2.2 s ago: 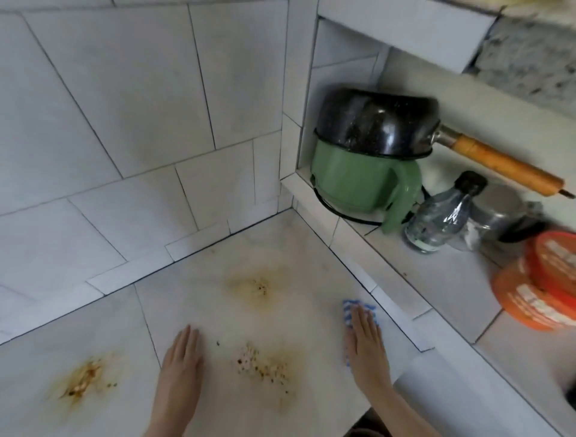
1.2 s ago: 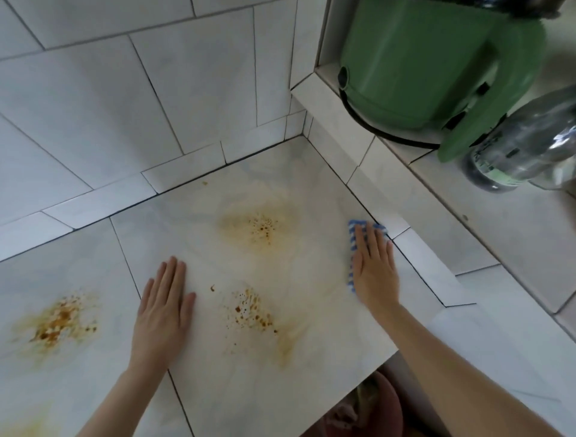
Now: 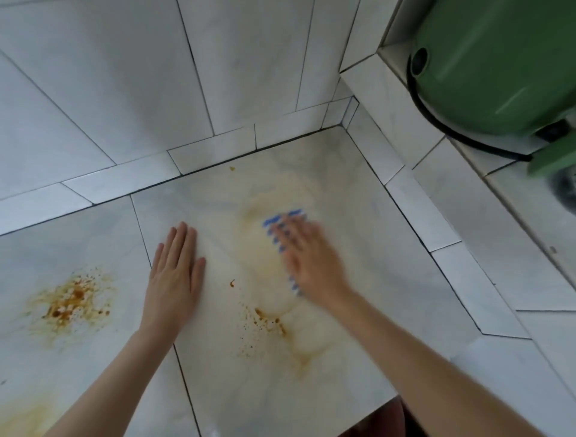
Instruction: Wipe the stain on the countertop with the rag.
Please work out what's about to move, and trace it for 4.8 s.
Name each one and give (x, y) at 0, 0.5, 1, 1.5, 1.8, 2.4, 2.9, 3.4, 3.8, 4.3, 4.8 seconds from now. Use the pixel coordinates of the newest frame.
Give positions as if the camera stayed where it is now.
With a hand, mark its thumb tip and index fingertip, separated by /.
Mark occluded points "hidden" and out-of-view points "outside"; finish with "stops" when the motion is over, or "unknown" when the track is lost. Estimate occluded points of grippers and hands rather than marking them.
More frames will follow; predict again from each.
blue and white wavy-striped rag: (292, 245) (230, 215) (287, 163) (241, 201) (315, 189) (345, 247) (291, 336) (254, 403) (424, 324) (273, 428) (376, 285)
left hand: (201, 257)/(188, 228) (199, 256)/(188, 228) (198, 256)/(188, 228) (198, 257)/(187, 229) (199, 257)/(189, 228) (204, 340)/(197, 304) (194, 372)/(181, 333) stops
right hand: (288, 251)/(279, 231) (227, 223)/(219, 202) (278, 164)/(289, 141) (236, 209)/(225, 192) (304, 200)/(306, 173) (340, 248)/(341, 226) (287, 336)/(277, 307) (245, 405)/(241, 362) (415, 337)/(416, 308) (263, 429)/(258, 387) (365, 280)/(376, 254)

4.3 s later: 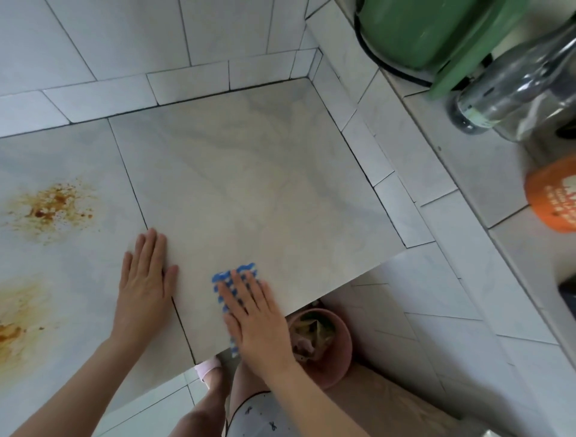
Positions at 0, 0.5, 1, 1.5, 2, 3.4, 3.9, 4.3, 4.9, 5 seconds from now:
blue and white wavy-striped rag: (239, 300) (329, 204) (193, 299) (168, 255) (174, 224) (99, 186) outside (47, 163) outside outside
left hand: (174, 265)/(158, 235) (172, 263)/(159, 234) (153, 277)/(153, 251) (124, 296)/(140, 280) (146, 314)/(132, 278) outside outside outside stops
right hand: (231, 307)/(227, 278) (320, 203)/(330, 184) (184, 307)/(178, 278) (158, 262)/(153, 235) (166, 231)/(160, 207) (91, 194)/(85, 174) outside (23, 173)/(37, 143) outside outside

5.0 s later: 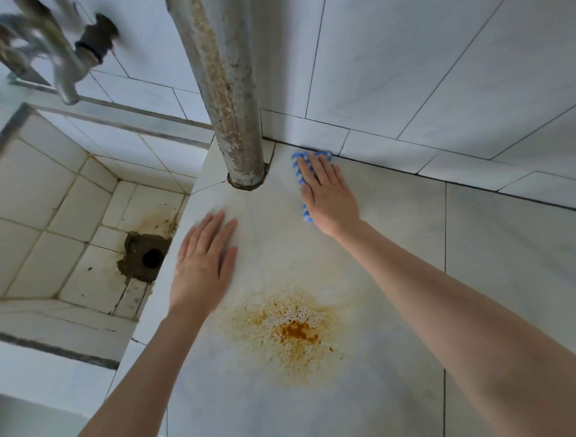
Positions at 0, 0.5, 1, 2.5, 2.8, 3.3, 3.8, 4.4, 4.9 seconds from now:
blue and white wavy-striped rag: (313, 178) (279, 234) (365, 289) (415, 432) (262, 415) (368, 318) (208, 373) (183, 313) (209, 221)
left hand: (233, 245)/(231, 218) (232, 245)/(231, 219) (191, 343)/(192, 306) (181, 357)/(181, 317) (181, 357)/(181, 317) (164, 374)/(167, 330) (133, 368)/(126, 325) stops
right hand: (309, 184)/(302, 157) (274, 243)/(263, 218) (354, 297)/(358, 270) (394, 436)/(421, 405) (252, 428)/(258, 381) (355, 324)/(367, 292) (203, 383)/(192, 349) (177, 321)/(167, 293) (196, 235)/(195, 206)

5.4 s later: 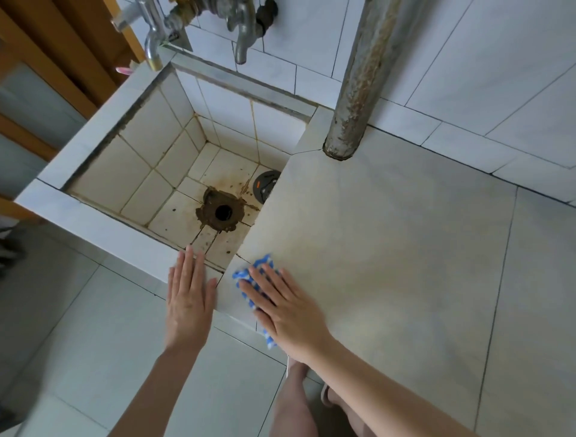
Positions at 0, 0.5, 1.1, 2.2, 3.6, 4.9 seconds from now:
blue and white wavy-striped rag: (262, 294) (309, 297) (285, 299) (362, 329) (427, 324) (379, 265)
left hand: (216, 276)/(198, 249) (210, 281)/(198, 253) (206, 280)/(199, 253) (269, 295)/(266, 265) (414, 321)/(415, 318) (253, 270)/(253, 246)
right hand: (257, 305)/(248, 276) (301, 300)/(300, 273) (278, 310)/(269, 282) (359, 333)/(357, 302) (445, 335)/(446, 334) (372, 266)/(375, 246)

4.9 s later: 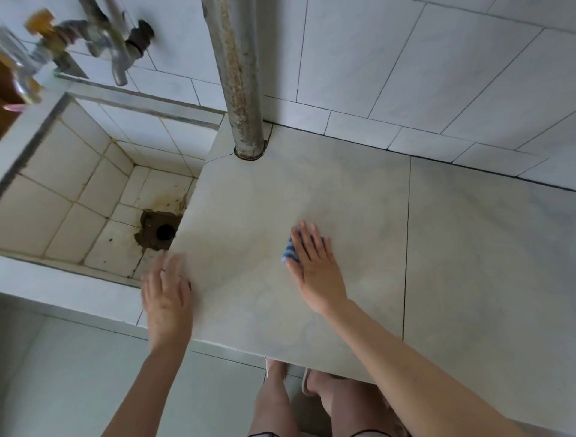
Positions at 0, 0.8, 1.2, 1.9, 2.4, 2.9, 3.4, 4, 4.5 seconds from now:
blue and white wavy-striped rag: (300, 250) (228, 226) (187, 281) (173, 288) (195, 204) (218, 237) (204, 325) (199, 334) (306, 302)
left hand: (179, 280)/(176, 257) (127, 287)/(100, 274) (127, 286)/(102, 272) (118, 293)/(98, 275) (117, 293)/(99, 273) (118, 293)/(100, 275) (133, 290)/(102, 280) (133, 290)/(102, 280) (149, 290)/(116, 276)
right hand: (290, 252)/(296, 233) (216, 227)/(209, 213) (180, 285)/(166, 267) (168, 294)/(152, 277) (194, 211)/(183, 194) (217, 241)/(208, 226) (202, 339)/(175, 323) (195, 349)/(172, 330) (303, 310)/(301, 286)

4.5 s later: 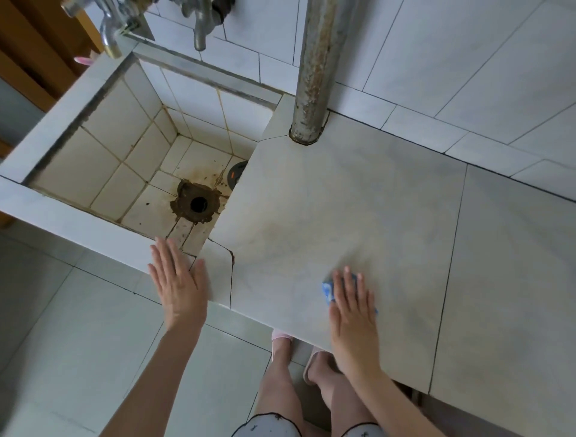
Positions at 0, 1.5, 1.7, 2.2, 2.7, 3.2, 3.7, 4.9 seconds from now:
blue and white wavy-striped rag: (345, 293) (419, 355) (371, 322) (321, 214) (293, 215) (274, 183) (275, 128) (280, 253)
left hand: (196, 256)/(166, 238) (239, 277)/(224, 252) (238, 266)/(223, 240) (244, 248)/(229, 221) (253, 236)/(240, 212) (254, 236)/(241, 211) (255, 236)/(243, 210) (250, 239)/(242, 214)
right hand: (342, 300)/(340, 277) (403, 362)/(423, 333) (368, 331)/(367, 306) (314, 219)/(312, 205) (283, 220)/(278, 203) (275, 201)/(271, 188) (260, 138)/(267, 118) (293, 271)/(273, 256)

